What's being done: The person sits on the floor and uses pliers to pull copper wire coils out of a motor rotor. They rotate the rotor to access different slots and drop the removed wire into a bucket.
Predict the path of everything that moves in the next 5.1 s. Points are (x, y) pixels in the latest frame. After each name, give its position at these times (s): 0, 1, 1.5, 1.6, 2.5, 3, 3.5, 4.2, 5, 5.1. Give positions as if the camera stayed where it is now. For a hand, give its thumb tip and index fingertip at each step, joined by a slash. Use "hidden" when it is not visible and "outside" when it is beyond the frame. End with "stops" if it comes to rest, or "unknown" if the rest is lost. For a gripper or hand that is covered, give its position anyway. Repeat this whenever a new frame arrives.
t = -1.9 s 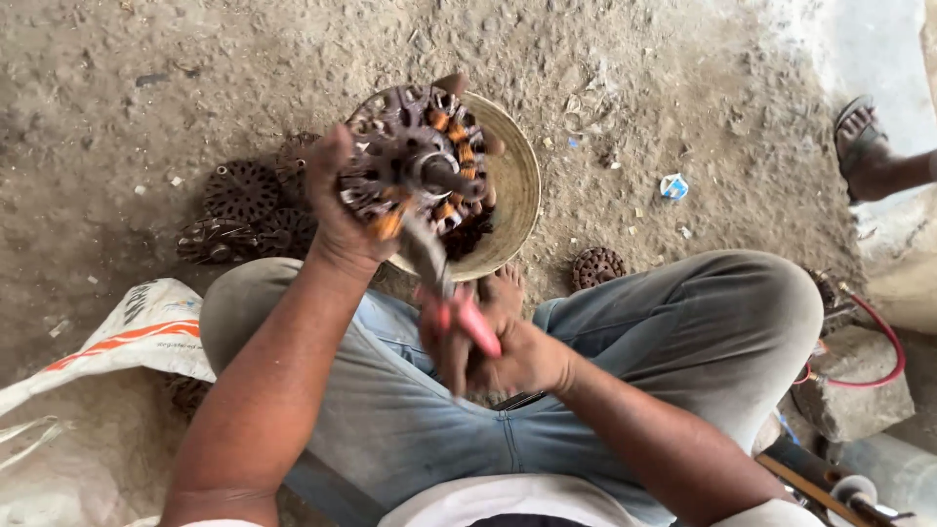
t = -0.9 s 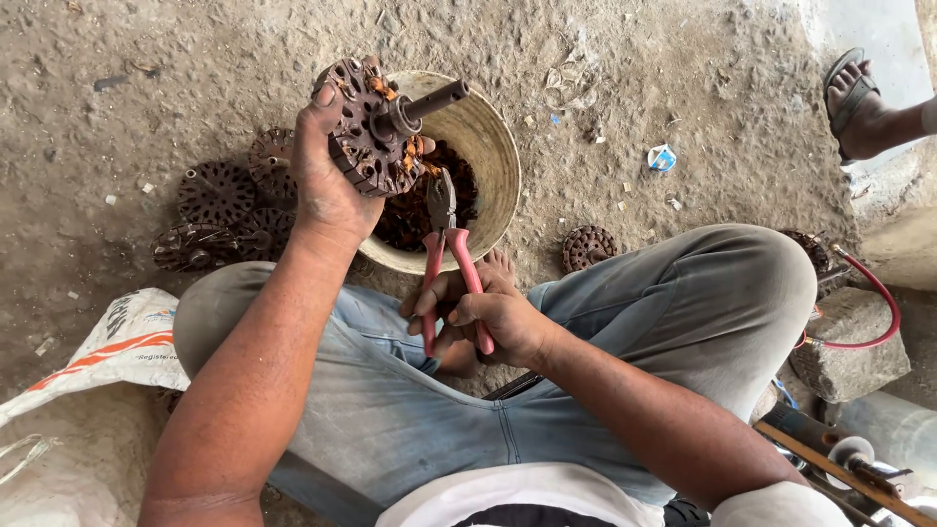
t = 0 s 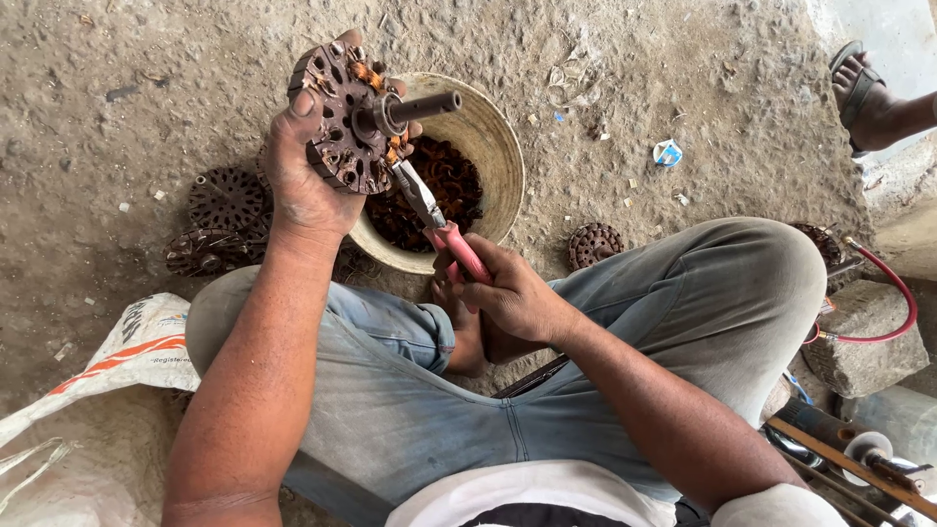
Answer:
motor rotor with shaft and copper coils: (348, 119) (423, 151) (443, 162) (416, 132) (397, 128) (422, 154) (430, 164) (333, 120) (416, 158) (422, 156)
red-handled pliers: (442, 230) (458, 238) (459, 242) (458, 225) (460, 208) (464, 222) (461, 237) (445, 225) (455, 221) (456, 223)
left hand: (308, 104)/(356, 37) (434, 193)/(431, 85) (466, 210)/(446, 88) (454, 181)/(407, 63) (413, 166)/(393, 52) (434, 207)/(428, 82) (445, 231)/(436, 96) (275, 131)/(336, 52) (431, 211)/(421, 90) (438, 218)/(426, 97)
right hand: (461, 290)/(443, 234) (466, 285)/(456, 256) (441, 292)/(451, 285) (446, 278)/(457, 256) (468, 257)/(467, 223) (470, 265)/(484, 241) (462, 275)/(477, 254) (451, 279)/(458, 253) (487, 272)/(469, 221) (485, 271)/(474, 230)

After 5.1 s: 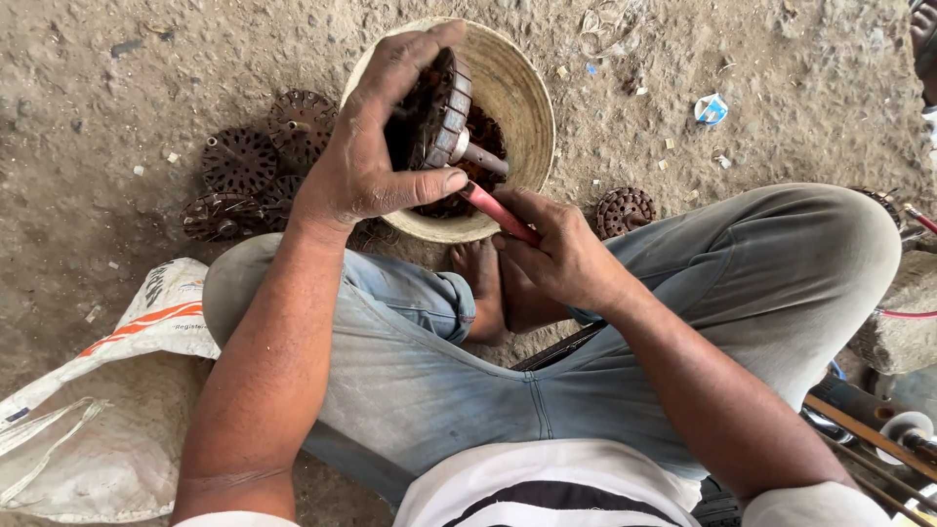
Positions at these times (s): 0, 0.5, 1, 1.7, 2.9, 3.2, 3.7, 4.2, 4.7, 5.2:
motor rotor with shaft and copper coils: (436, 120) (409, 97) (435, 121) (438, 123) (441, 126) (459, 139) (442, 191) (435, 170) (435, 139) (443, 150)
red-handled pliers: (473, 193) (466, 193) (473, 192) (473, 231) (471, 211) (482, 228) (480, 276) (455, 254) (491, 186) (504, 171)
left hand: (453, 189)/(441, 51) (434, 146)/(414, 21) (445, 195)/(441, 57) (483, 188)/(423, 20) (457, 188)/(440, 46) (480, 217)/(478, 70) (350, 89)/(437, 53) (376, 69)/(410, 124) (394, 39)/(385, 111) (408, 44)/(408, 119)
right hand: (503, 245)/(493, 200) (501, 254)/(471, 202) (504, 240)/(499, 203) (480, 301)/(469, 275) (491, 273)/(472, 226) (480, 276)/(468, 236) (480, 328)/(467, 310) (468, 330)/(448, 308) (499, 235)/(505, 202) (510, 192)/(529, 165)

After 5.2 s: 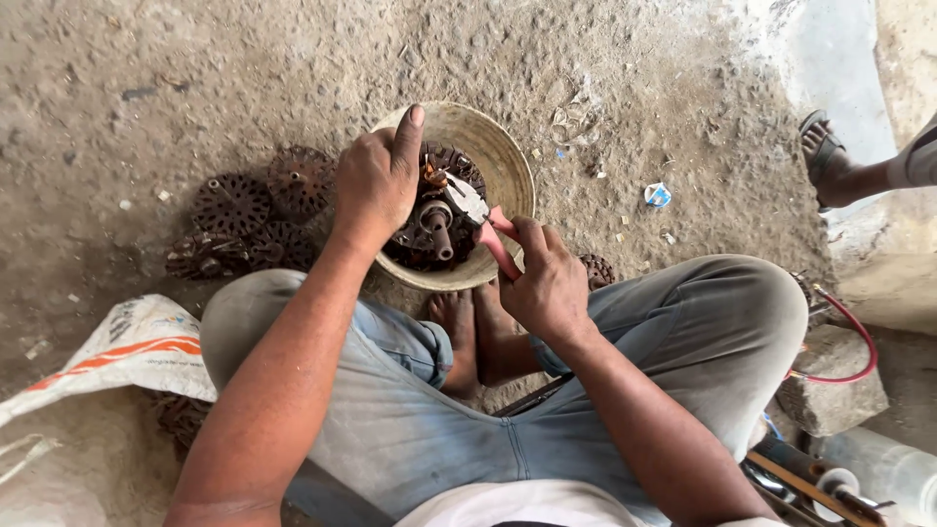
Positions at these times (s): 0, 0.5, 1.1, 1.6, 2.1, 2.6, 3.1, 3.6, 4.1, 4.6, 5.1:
motor rotor with shaft and copper coils: (436, 202) (435, 200) (470, 189) (402, 184) (387, 178) (392, 172) (398, 172) (431, 193) (467, 185) (463, 176) (450, 184)
red-handled pliers: (489, 224) (475, 253) (502, 237) (451, 253) (439, 257) (487, 220) (496, 202) (488, 199) (508, 204) (512, 213) (520, 248)
left hand: (416, 113)/(405, 173) (405, 113)/(383, 170) (456, 162)/(454, 157) (407, 143)/(376, 149) (373, 124)/(351, 157) (374, 115)/(359, 154) (370, 111)/(354, 157) (423, 146)/(412, 170) (466, 169)/(441, 155) (470, 180)/(463, 183) (435, 223)/(447, 194)
right hand: (493, 243)/(510, 220) (500, 310)/(460, 286) (520, 300)/(474, 289) (452, 306)/(449, 305) (444, 308)/(436, 301) (479, 265)/(469, 263) (504, 250)/(505, 203) (485, 252)/(499, 205) (485, 248)/(485, 247) (485, 294)/(484, 287) (520, 354)/(511, 347)

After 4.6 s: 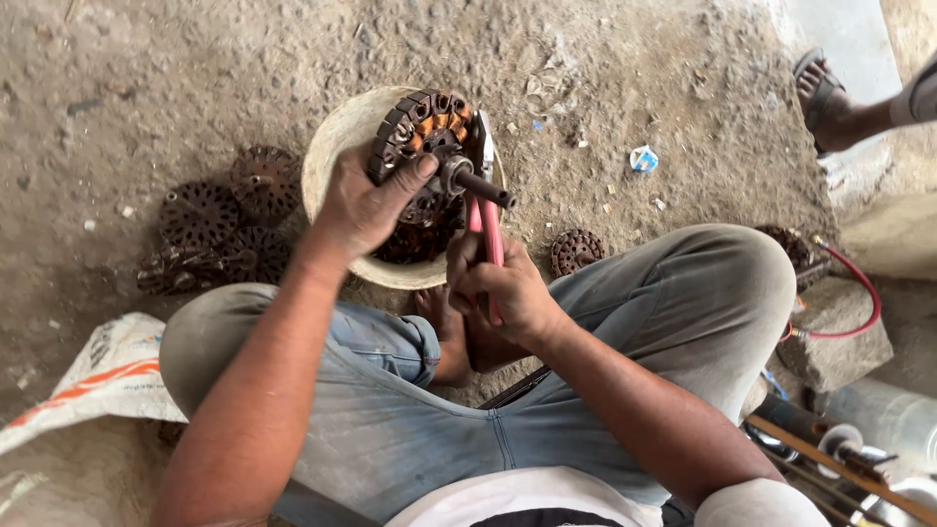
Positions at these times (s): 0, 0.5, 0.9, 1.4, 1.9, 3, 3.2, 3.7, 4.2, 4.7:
motor rotor with shaft and copper coils: (425, 158) (407, 167) (326, 130) (351, 129) (365, 141) (341, 124) (339, 122) (360, 141) (435, 205) (462, 190)
red-handled pliers: (483, 193) (487, 230) (509, 243) (461, 233) (454, 218) (443, 240) (438, 241) (472, 201) (503, 182) (519, 182)
left hand: (430, 162)/(427, 165) (392, 211)/(408, 178) (287, 137)/(316, 113) (312, 112)/(335, 111) (324, 120)/(347, 113) (293, 109)/(315, 102) (290, 106)/(312, 99) (309, 118)/(326, 106) (398, 150)/(426, 145) (402, 169)/(443, 161)
right hand: (462, 281)/(461, 273) (496, 342)/(486, 335) (516, 378)/(514, 368) (469, 332)/(458, 331) (450, 292)/(442, 291) (461, 301)/(420, 265) (465, 305)/(409, 270) (476, 285)/(437, 228) (486, 224)/(470, 214) (512, 207)/(511, 212)

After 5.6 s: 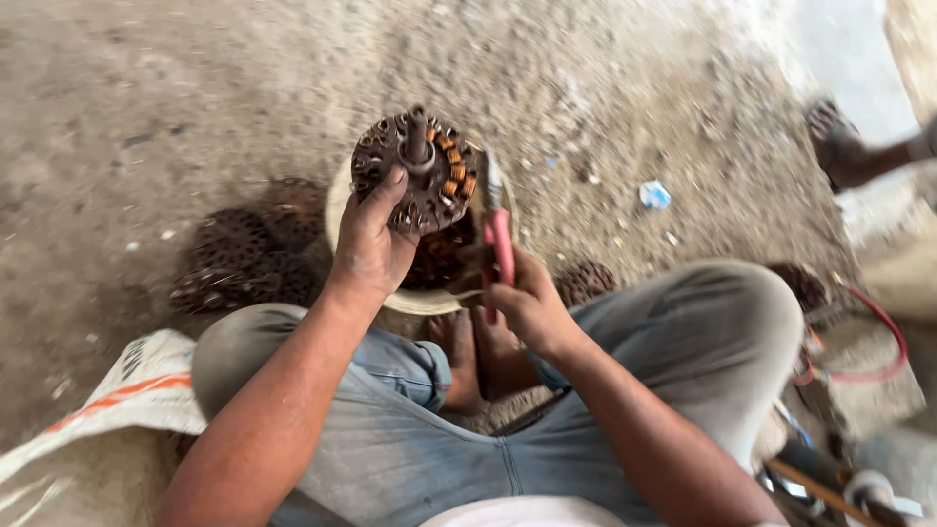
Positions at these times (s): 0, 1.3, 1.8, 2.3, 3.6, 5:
motor rotor with shaft and copper coils: (414, 173) (372, 153) (380, 158) (383, 188) (378, 180) (358, 159)
red-handled pliers: (495, 217) (479, 244) (480, 239) (484, 268) (487, 227) (467, 231)
left hand: (397, 172)/(409, 147) (376, 192)/(377, 171) (356, 161)/(377, 147) (359, 187)/(360, 157) (357, 156)/(347, 146) (330, 136)/(326, 150)
right hand: (486, 290)/(472, 252) (499, 293)/(508, 281) (479, 292)/(484, 271) (494, 325)/(494, 307) (498, 249)/(527, 231) (478, 273)/(484, 266)

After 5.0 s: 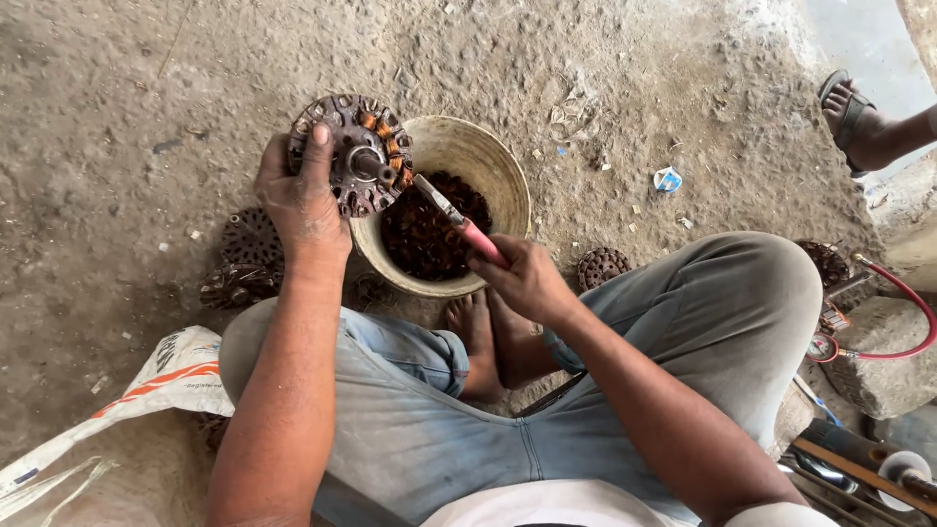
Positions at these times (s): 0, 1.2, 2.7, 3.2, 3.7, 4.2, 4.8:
motor rotor with shaft and copper coils: (350, 155) (430, 178) (357, 165) (374, 166) (361, 166) (377, 176) (385, 185)
red-handled pliers: (463, 224) (471, 244) (465, 238) (454, 272) (507, 207) (490, 209) (474, 235)
left hand: (320, 132)/(319, 148) (448, 190)/(419, 183) (315, 135)/(318, 149) (325, 145)/(342, 134) (311, 142)/(329, 136) (344, 147)/(344, 152) (380, 147)/(354, 172)
right hand: (474, 265)/(482, 258) (476, 282)/(484, 268) (480, 278)/(487, 255) (453, 347)/(425, 336) (531, 239)/(536, 181) (506, 231)/(539, 170) (494, 266)/(504, 257)

